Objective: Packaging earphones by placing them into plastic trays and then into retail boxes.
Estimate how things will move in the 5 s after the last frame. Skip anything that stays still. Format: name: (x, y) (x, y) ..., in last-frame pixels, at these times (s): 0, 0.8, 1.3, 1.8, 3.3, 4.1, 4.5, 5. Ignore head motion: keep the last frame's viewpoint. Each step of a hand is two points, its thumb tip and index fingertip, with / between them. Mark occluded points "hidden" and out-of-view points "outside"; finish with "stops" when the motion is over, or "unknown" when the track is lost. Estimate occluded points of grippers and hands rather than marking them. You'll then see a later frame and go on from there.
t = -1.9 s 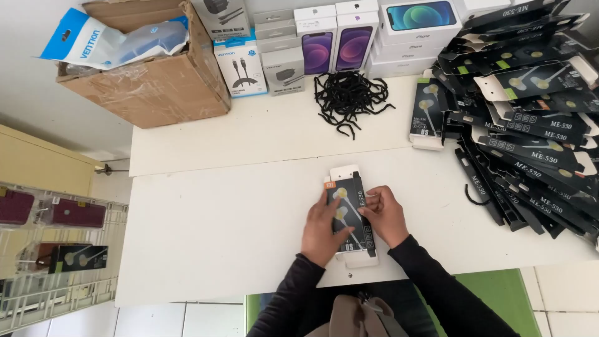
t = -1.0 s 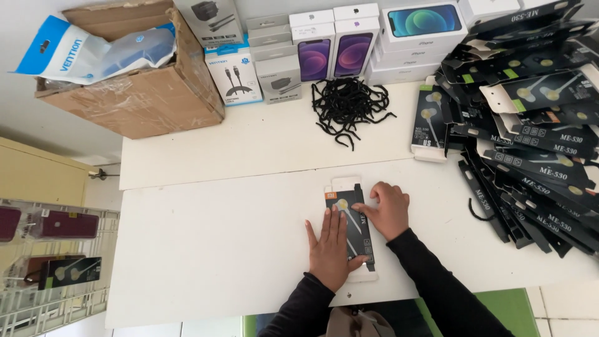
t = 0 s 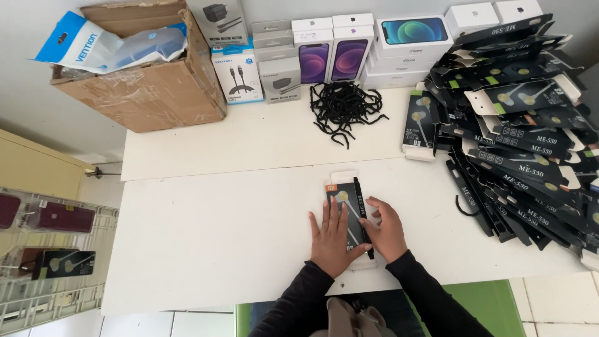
black ME-530 earphone box: (350, 218) (339, 219) (341, 219) (341, 219) (350, 233) (347, 233) (346, 236) (348, 239)
left hand: (373, 246)/(344, 204) (340, 236)/(323, 203) (359, 250)/(333, 208) (359, 251)/(333, 208) (350, 246)/(337, 215) (342, 246)/(321, 208) (336, 226)/(331, 223) (336, 212)/(335, 211)
right hand: (361, 220)/(368, 201) (350, 235)/(346, 224) (374, 233)/(353, 226) (370, 195)/(345, 190) (354, 226)/(363, 203) (351, 227)/(368, 220) (358, 217)/(361, 218) (357, 209)/(364, 211)

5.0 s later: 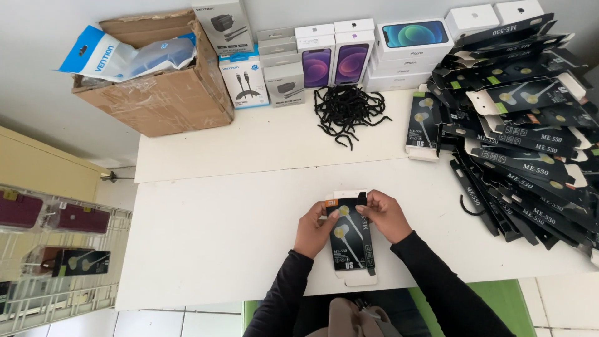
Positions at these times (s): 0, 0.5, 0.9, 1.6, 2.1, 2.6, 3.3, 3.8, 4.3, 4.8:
black ME-530 earphone box: (350, 237) (346, 227) (346, 221) (346, 209) (341, 203) (347, 229) (350, 240) stops
left hand: (338, 210)/(337, 209) (331, 218)/(332, 222) (334, 221)/(334, 223) (332, 225)/(332, 227) (343, 230)/(319, 198) (350, 240)/(348, 225) (343, 226)/(329, 198) (344, 222)/(338, 205) (336, 210)/(337, 218) (337, 209)/(337, 217)
right hand: (359, 208)/(366, 209) (354, 206)/(359, 205) (356, 216)/(365, 219) (353, 231)/(359, 229) (351, 236)/(355, 218) (370, 210)/(376, 186) (363, 206)/(371, 202) (363, 210)/(376, 205) (364, 206)/(385, 211) (359, 207)/(351, 191)

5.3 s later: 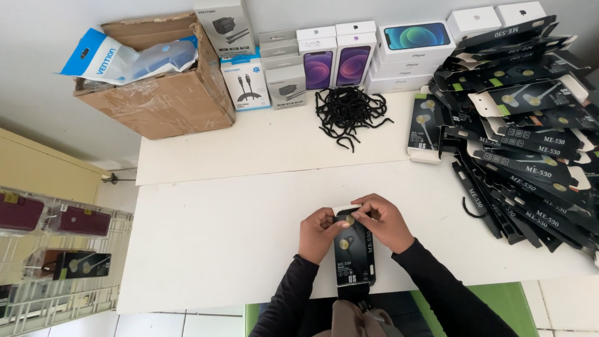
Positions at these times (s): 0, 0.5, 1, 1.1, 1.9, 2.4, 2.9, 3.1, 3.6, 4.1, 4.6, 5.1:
black ME-530 earphone box: (354, 249) (349, 252) (351, 251) (346, 249) (337, 201) (360, 227) (357, 243) (357, 244) (356, 244) (351, 248) (352, 248) (355, 254)
left hand: (346, 223)/(334, 224) (347, 213)/(336, 228) (335, 206)/(333, 226) (330, 205)/(329, 225) (287, 205)/(277, 197) (361, 224)/(350, 207) (354, 217)/(346, 215) (354, 222)/(326, 191) (352, 218)/(341, 203) (350, 220)/(332, 200) (353, 224)/(346, 213) (339, 221)/(332, 206)
right hand: (354, 211)/(355, 215) (353, 213)/(356, 209) (353, 213)/(362, 209) (363, 203)/(359, 210) (377, 208)/(382, 199) (384, 208)/(378, 205) (369, 221)/(364, 212) (370, 218)/(362, 213) (368, 217)/(386, 218) (364, 220)/(374, 217) (366, 220)/(371, 224) (369, 220)/(374, 223)

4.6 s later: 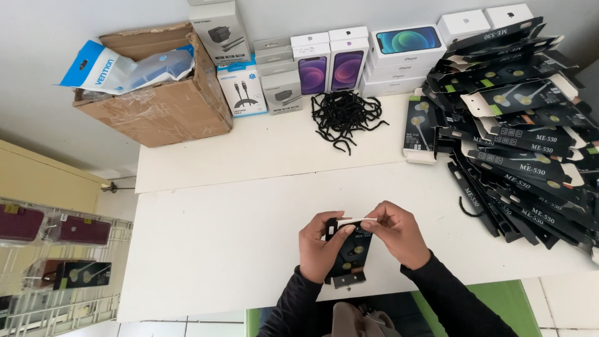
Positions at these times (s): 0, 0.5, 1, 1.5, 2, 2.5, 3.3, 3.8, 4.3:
black ME-530 earphone box: (350, 250) (354, 255) (355, 257) (354, 259) (347, 223) (340, 238) (351, 239) (344, 224) (341, 218)
left hand: (351, 226)/(343, 215) (336, 224)/(329, 209) (349, 224)/(343, 226) (351, 227)/(348, 228) (355, 251)/(355, 254) (330, 238)/(303, 212) (340, 235)/(331, 207) (340, 237)/(330, 206) (343, 239)/(314, 204)
right hand: (364, 222)/(368, 225) (366, 222)/(372, 224) (363, 222)/(370, 230) (361, 228)/(368, 232) (371, 220)/(370, 204) (361, 244)/(356, 225) (365, 228)/(366, 218) (360, 231)/(362, 222) (361, 235)/(357, 218)

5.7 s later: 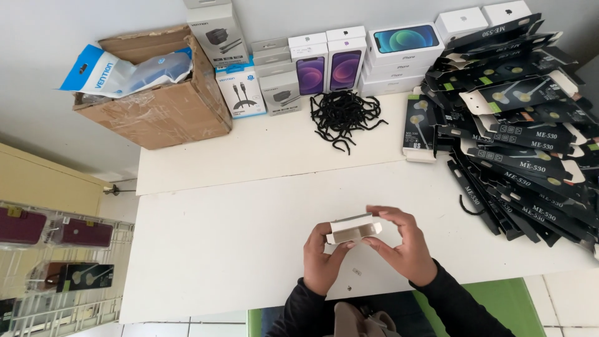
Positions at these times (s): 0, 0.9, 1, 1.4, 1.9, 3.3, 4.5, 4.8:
black ME-530 earphone box: (354, 230) (351, 231) (352, 230) (349, 232) (352, 232) (344, 214) stops
short black cord: (465, 210) (465, 210) (465, 210) (465, 210) (465, 210) (465, 210) (400, 229) (376, 231)
left hand: (350, 240)/(340, 230) (341, 241)/(337, 234) (340, 241)/(335, 237) (343, 242)/(334, 232) (340, 242)/(342, 236) (403, 230)/(405, 230) (392, 229)/(395, 228) (370, 230)/(346, 192)
right hand: (367, 241)/(380, 216) (371, 236)/(366, 230) (370, 236)/(375, 228) (371, 235)/(369, 230) (367, 240)/(368, 232) (403, 230)/(405, 224) (395, 233)/(394, 224) (375, 235)/(376, 228)

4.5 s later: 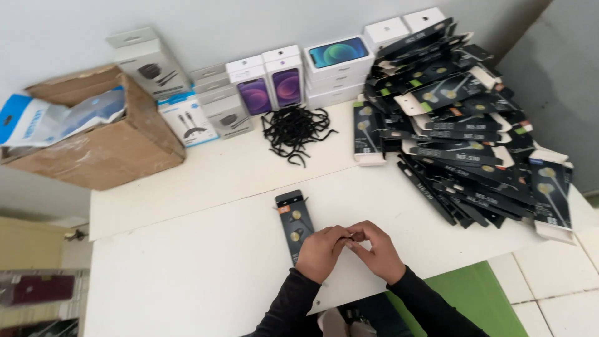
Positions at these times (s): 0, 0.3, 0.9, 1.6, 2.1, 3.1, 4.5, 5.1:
black ME-530 earphone box: (298, 229) (296, 232) (294, 252) (288, 261) (294, 276) (296, 260) (300, 270) (301, 279)
short black cord: (352, 237) (330, 243) (316, 246) (324, 247) (318, 260) (303, 259) (318, 249) (329, 254)
left hand: (344, 239)/(348, 237) (327, 242)/(298, 208) (320, 272)/(290, 232) (303, 271)/(289, 239) (317, 288)/(295, 249) (316, 284)/(300, 247) (314, 289)/(299, 261) (319, 293)/(300, 256)
right hand: (347, 242)/(346, 233) (330, 247)/(331, 239) (320, 248)/(317, 245) (322, 247)/(319, 245) (321, 257)/(322, 257) (311, 265)/(308, 262) (328, 243)/(317, 237) (321, 250)/(324, 248)

